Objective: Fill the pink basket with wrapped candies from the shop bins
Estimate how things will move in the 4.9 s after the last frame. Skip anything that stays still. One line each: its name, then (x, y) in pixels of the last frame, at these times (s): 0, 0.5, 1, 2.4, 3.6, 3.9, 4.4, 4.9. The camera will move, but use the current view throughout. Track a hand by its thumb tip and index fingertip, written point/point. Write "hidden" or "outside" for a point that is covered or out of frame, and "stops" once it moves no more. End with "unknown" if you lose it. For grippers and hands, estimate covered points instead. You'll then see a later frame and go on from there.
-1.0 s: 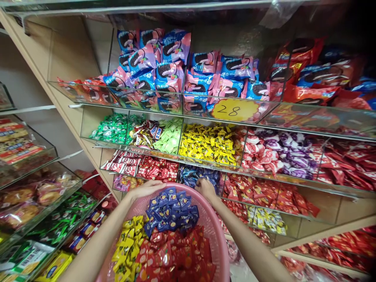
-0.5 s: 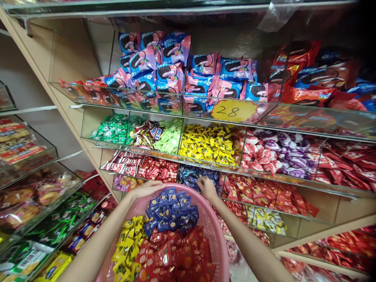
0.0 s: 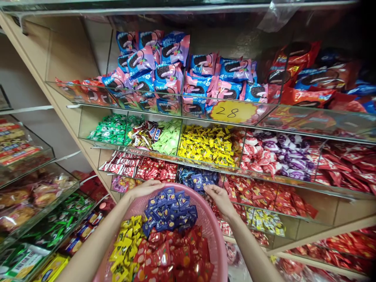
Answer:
blue wrapped candy: (199, 187) (192, 194) (191, 199) (172, 201) hidden hidden hidden hidden
blue wrapped candy: hidden hidden hidden hidden hidden hidden (201, 183) (194, 190)
right hand: (206, 187)/(206, 191) (197, 195)/(199, 200) (197, 197)/(197, 197) (175, 206)/(175, 207) (203, 189)/(201, 188) (201, 187)/(200, 189) (206, 183)/(205, 185) (199, 190)/(198, 191)

